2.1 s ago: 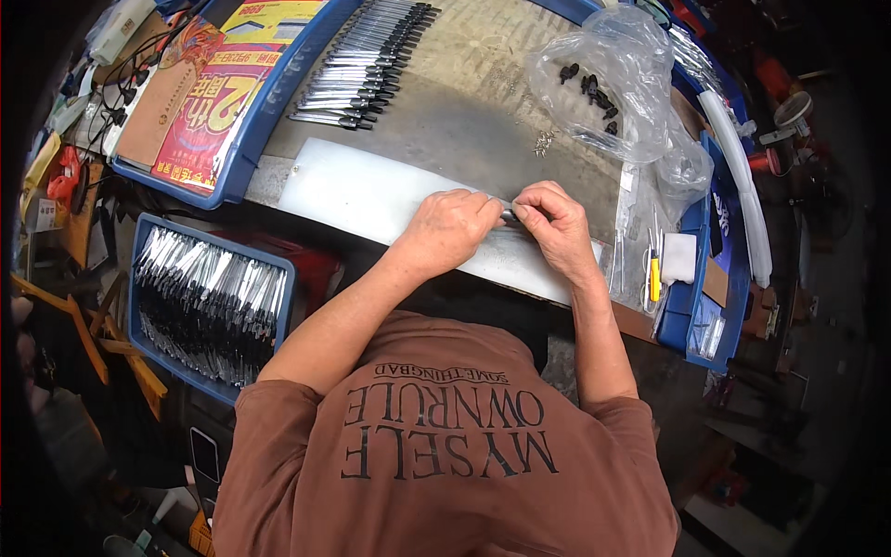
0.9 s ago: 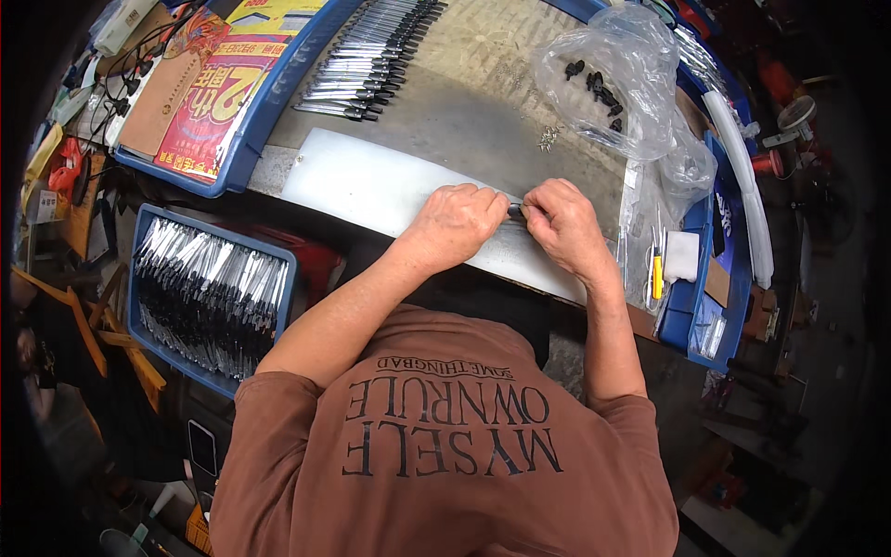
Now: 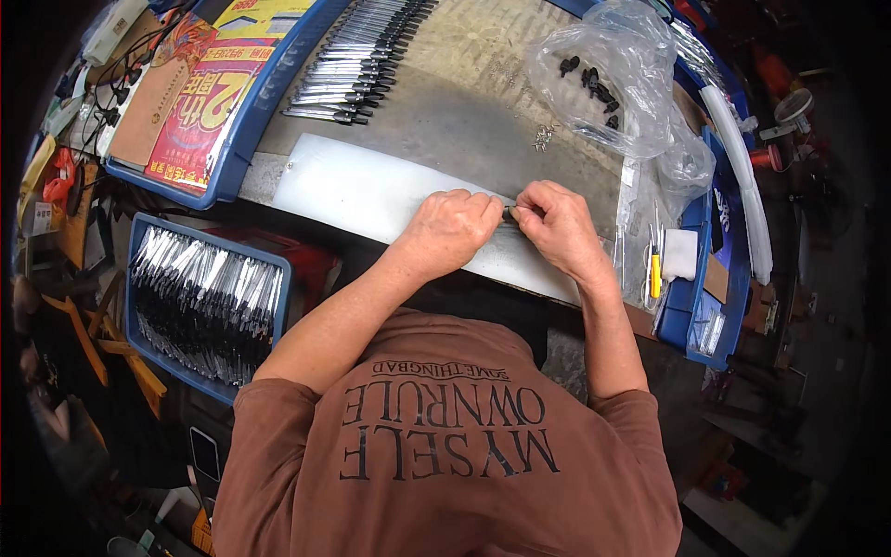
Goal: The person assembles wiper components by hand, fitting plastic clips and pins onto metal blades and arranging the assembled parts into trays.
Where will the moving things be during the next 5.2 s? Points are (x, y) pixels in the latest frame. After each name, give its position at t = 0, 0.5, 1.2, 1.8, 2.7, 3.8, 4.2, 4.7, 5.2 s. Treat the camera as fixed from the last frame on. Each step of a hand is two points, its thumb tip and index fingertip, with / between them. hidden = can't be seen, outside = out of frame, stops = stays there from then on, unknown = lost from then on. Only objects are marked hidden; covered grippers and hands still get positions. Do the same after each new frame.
small metal pen tips: hidden hidden (547, 143) (544, 141) (526, 209) stops
right hand: (520, 210)/(529, 209) (521, 209)/(528, 208) (553, 142)/(557, 142) (550, 141)/(554, 142) (532, 210)/(527, 211) (531, 215)/(532, 211) stops

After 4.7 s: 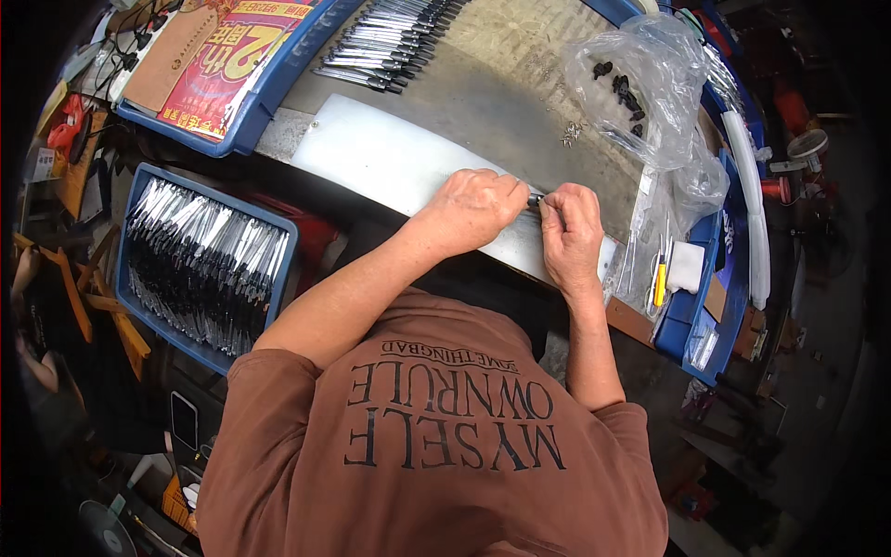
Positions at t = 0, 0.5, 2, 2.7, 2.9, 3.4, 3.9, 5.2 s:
pair of clear pens with black grips: (532, 201) (533, 201) (533, 197) (534, 198) (533, 198) (532, 196) (537, 202) (538, 222)
small metal pen tips: (542, 201) (543, 201) (541, 197) (542, 197) (541, 197) (543, 196) (543, 200) (545, 219)
left hand: (510, 201)/(508, 196) (510, 201)/(508, 197) (509, 200)/(509, 196) (511, 201)/(509, 196) (509, 200)/(509, 195) (515, 199)/(511, 193) (523, 206)/(515, 203) (520, 224)/(517, 219)
right hand: (547, 206)/(551, 204) (548, 207)/(551, 201) (546, 202)/(552, 204) (547, 204)/(550, 201) (545, 204)/(552, 199) (544, 198)/(545, 189) (546, 197)/(541, 199) (546, 215)/(545, 221)

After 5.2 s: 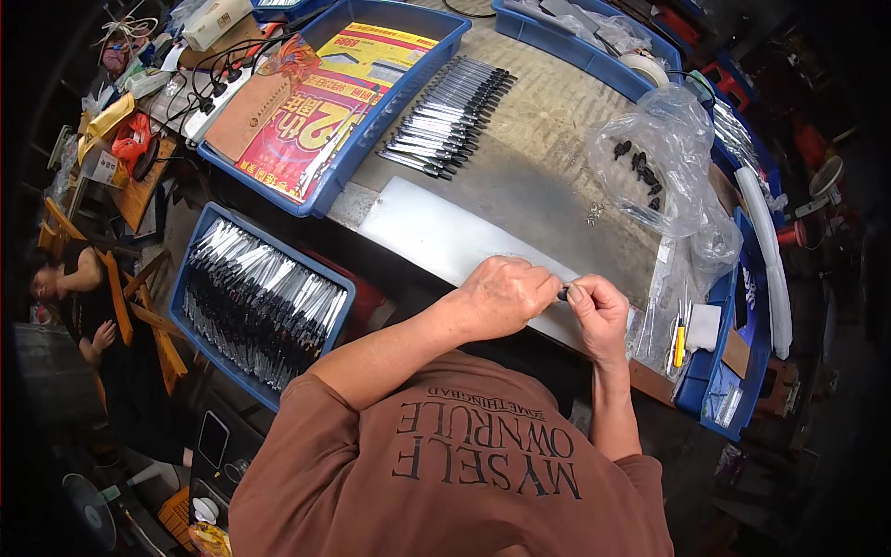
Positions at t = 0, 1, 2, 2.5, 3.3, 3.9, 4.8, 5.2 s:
pair of clear pens with black grips: (562, 292) (549, 271) (466, 99) (462, 103) hidden hidden hidden hidden
clear pen barrel: hidden hidden hidden hidden (342, 140) (356, 79) (534, 281) (511, 270)
left hand: (547, 294)/(544, 290) (536, 274)/(533, 265) (464, 104)/(469, 100) (454, 108)/(467, 103) (341, 131)/(337, 128) (347, 97)/(350, 88) (543, 287)/(545, 285) (519, 270)/(519, 264)
right hand: (569, 286)/(569, 292) (573, 267)/(560, 267) (555, 284)/(557, 281) (555, 284)/(557, 280) (559, 281)/(559, 279) (559, 283)/(560, 280) (534, 315)/(536, 314) (649, 319)/(654, 318)

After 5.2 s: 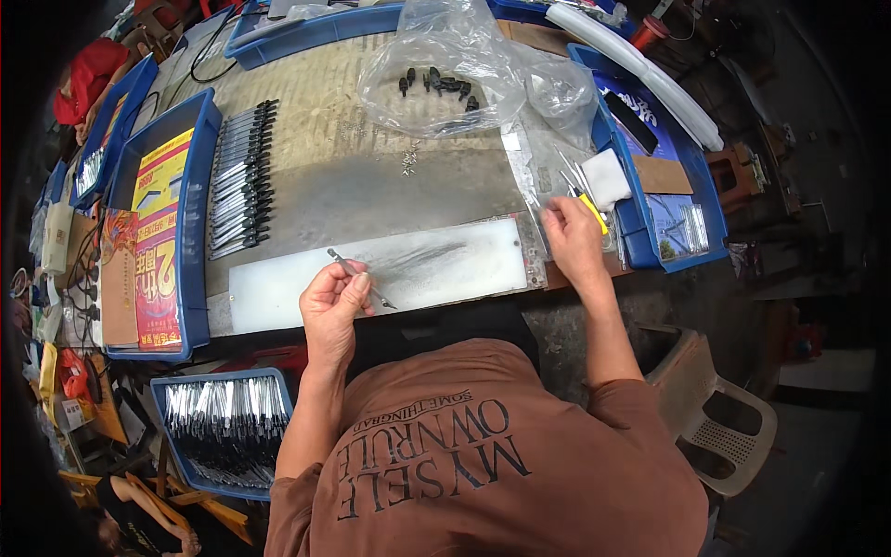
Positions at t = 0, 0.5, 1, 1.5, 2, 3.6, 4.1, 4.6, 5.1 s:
clear pen barrel: (359, 278) (374, 284) (420, 270) (409, 278) (411, 279) (417, 279) (416, 279) (416, 279) (429, 317)
clear pen barrel: (569, 191) (570, 193) (442, 264) (419, 281) (415, 278) (417, 279) (416, 279) (415, 280) (429, 320)
left hand: (364, 274)/(364, 267) (376, 276)/(378, 271) (424, 266)/(431, 262) (411, 268)/(419, 272) (411, 269)/(422, 267) (416, 269)/(425, 268) (417, 269)/(425, 269) (416, 270)/(426, 274) (440, 302)/(438, 309)
right hand: (541, 214)/(547, 209) (549, 214)/(557, 217) (453, 272)/(463, 272) (433, 286)/(431, 293) (432, 284)/(431, 284) (428, 287)/(428, 291) (425, 288)/(426, 292) (424, 288)/(424, 291) (434, 284)/(440, 282)

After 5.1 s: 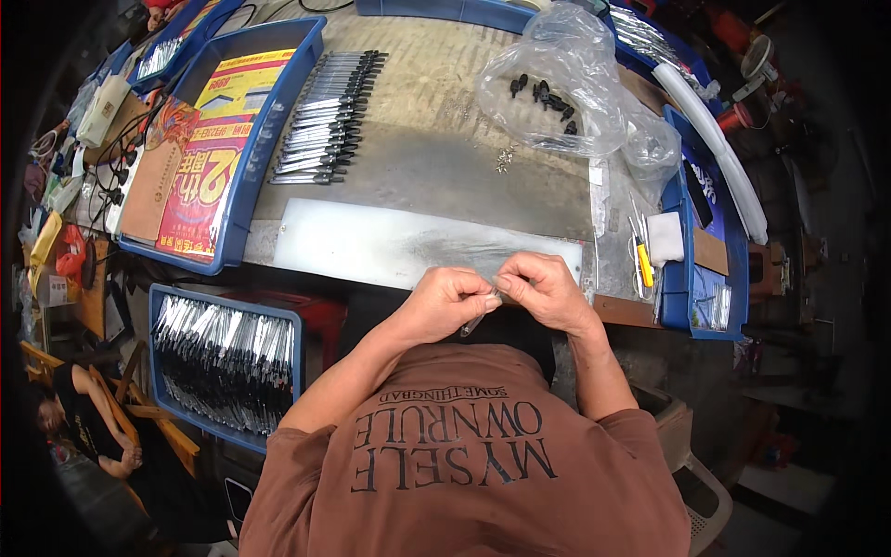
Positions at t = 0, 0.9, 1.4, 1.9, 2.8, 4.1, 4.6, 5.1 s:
clear pen barrel: (480, 309) (477, 233) (480, 236) (482, 236) (486, 249) (489, 291) (487, 298) (489, 301)
clear pen barrel: (484, 312) (478, 237) (481, 240) (483, 240) (487, 255) (488, 298) (486, 305) (487, 307)
black plastic pen grips: (571, 128) (571, 128) (560, 111) (558, 106) (531, 234) (503, 290) (501, 296) (502, 301)
left hand: (495, 299)/(489, 304) (473, 239)/(464, 238) (474, 244)/(469, 236) (476, 243)/(471, 238) (475, 258)/(472, 252) (478, 294)/(477, 286) (477, 298)/(478, 288) (476, 303)/(476, 292)
right hand: (499, 280)/(503, 280) (564, 129)/(564, 134) (560, 132)/(561, 129) (557, 114)/(563, 106) (529, 245)/(526, 218) (505, 299)/(503, 281) (500, 306)/(501, 286) (503, 314)/(503, 294)

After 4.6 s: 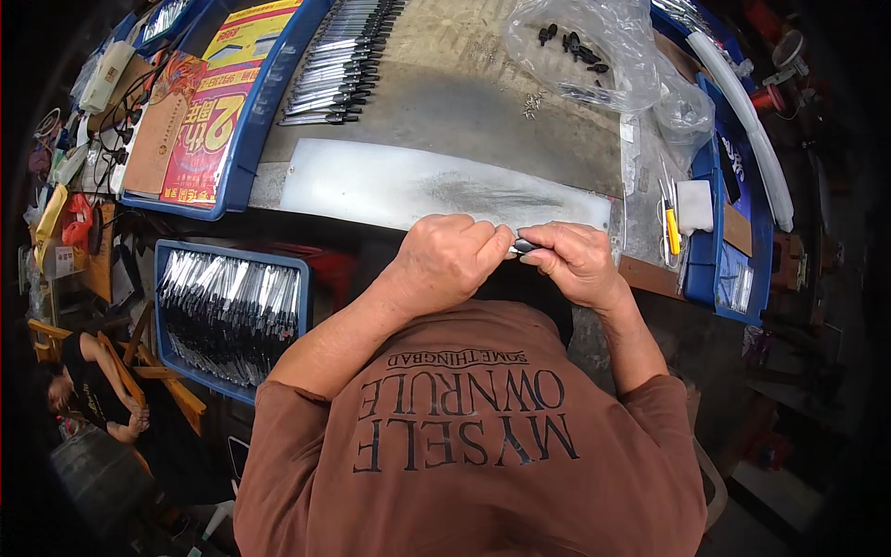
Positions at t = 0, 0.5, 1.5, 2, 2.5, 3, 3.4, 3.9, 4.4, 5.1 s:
clear pen barrel: (510, 248) (512, 250) (505, 262) (501, 265) (496, 273) (496, 276) (498, 277) (503, 275) (509, 273) (514, 260)
clear pen barrel: (508, 255) (509, 257) (502, 267) (499, 273) (494, 281) (494, 283) (496, 284) (501, 281) (507, 280) (511, 267)
black plastic pen grips: (525, 246) (526, 252) (525, 261) (517, 267) (511, 273) (511, 274) (513, 275) (518, 273) (523, 271) (526, 259)
left hand: (499, 247)/(501, 235) (498, 252)/(499, 240) (491, 261)/(496, 252) (485, 269)/(494, 251) (486, 274)/(490, 262) (486, 276)/(492, 263) (486, 276)/(495, 264) (493, 273)/(496, 264) (493, 273)/(500, 258) (504, 264)/(506, 248)
right hand: (523, 257)/(525, 235) (526, 265)/(527, 243) (522, 271)/(525, 246) (515, 278)/(523, 256) (510, 286)/(516, 265) (511, 286)/(519, 265) (513, 284)/(520, 267) (518, 285)/(526, 263) (521, 280)/(529, 260) (522, 271)/(527, 247)

